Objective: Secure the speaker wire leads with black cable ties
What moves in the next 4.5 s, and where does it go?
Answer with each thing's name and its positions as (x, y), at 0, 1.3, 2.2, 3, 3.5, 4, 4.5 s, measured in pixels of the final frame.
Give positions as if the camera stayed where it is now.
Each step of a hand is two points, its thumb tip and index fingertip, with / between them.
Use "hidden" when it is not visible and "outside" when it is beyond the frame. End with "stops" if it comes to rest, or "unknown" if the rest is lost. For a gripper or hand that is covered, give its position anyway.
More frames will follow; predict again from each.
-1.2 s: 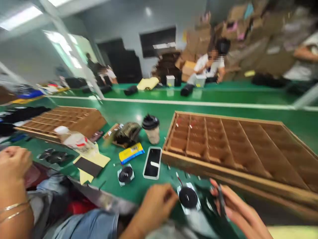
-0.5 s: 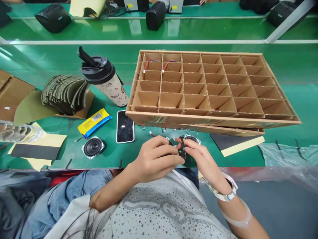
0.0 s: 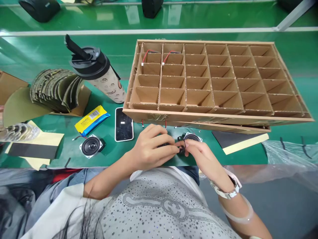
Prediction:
small round black speaker: (168, 144) (171, 147) (173, 148) (164, 151) stops
thin black strip: (182, 147) (179, 146) (179, 149) (202, 145) (194, 131) (160, 135) (164, 131)
left hand: (176, 149)/(179, 150) (179, 151)/(178, 154) (181, 154)/(175, 152) (160, 138)/(161, 141) (160, 137)/(161, 141) (156, 149)/(153, 155) (153, 151)/(156, 144)
right hand: (185, 143)/(179, 154) (182, 148)/(186, 159) (182, 148)/(182, 157) (233, 146)/(236, 140) (223, 136)/(222, 132) (216, 113)/(200, 115) (169, 145)/(188, 152)

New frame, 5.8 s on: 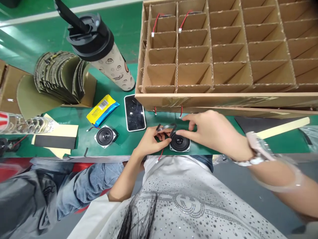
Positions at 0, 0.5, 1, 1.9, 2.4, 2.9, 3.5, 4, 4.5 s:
small round black speaker: (180, 142) (180, 142) (180, 141) (184, 146) stops
thin black strip: (168, 129) (166, 134) (172, 126) (174, 136) (173, 133) (173, 138) (169, 138) (171, 145) (170, 143)
left hand: (171, 139)/(174, 134) (169, 139)/(169, 141) (173, 137)/(172, 136) (175, 149)/(171, 146) (176, 153)/(187, 138) (178, 153)/(179, 136) (176, 149)/(175, 139) (174, 149)/(172, 140) (178, 155)/(180, 146)
right hand: (182, 129)/(185, 126) (167, 122)/(155, 126) (182, 110)/(168, 112) (184, 123)/(179, 126) (180, 117)/(171, 118) (179, 121)/(171, 128) (174, 126)/(162, 128) (180, 130)/(169, 139) (173, 127)/(156, 134)

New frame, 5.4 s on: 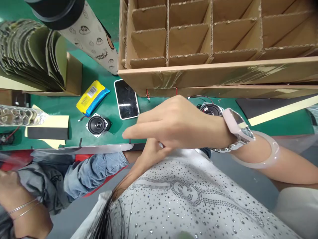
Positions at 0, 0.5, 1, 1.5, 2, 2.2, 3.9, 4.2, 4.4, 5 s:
left hand: (175, 143)/(170, 138) (172, 139)/(170, 129) unknown
right hand: (143, 136)/(135, 136) (152, 116)/(136, 117) (138, 132)/(122, 142) (153, 117)/(139, 118) (142, 150)/(123, 158) (139, 135)/(119, 142) (149, 132)/(133, 135) (155, 123)/(142, 124) (157, 122)/(147, 121) (166, 121)/(161, 121)

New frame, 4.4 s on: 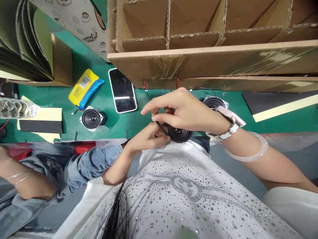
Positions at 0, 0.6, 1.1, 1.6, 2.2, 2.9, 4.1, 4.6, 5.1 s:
small round black speaker: (179, 133) (179, 131) (177, 132) (177, 133) (175, 134) (174, 136) (173, 124) (169, 124) (168, 124)
thin black strip: (162, 127) (165, 125) (165, 129) hidden hidden hidden (163, 115) (158, 123) (159, 124)
left hand: (170, 138)/(167, 144) (170, 135)/(172, 121) (170, 134)/(166, 123) unknown
right hand: (155, 117)/(143, 115) (165, 115)/(159, 116) (165, 123)/(158, 127) (167, 123)/(164, 131) (164, 121)/(154, 129) (166, 127)/(155, 136) (175, 110)/(169, 101) (176, 105)/(165, 114) (172, 108)/(165, 116)

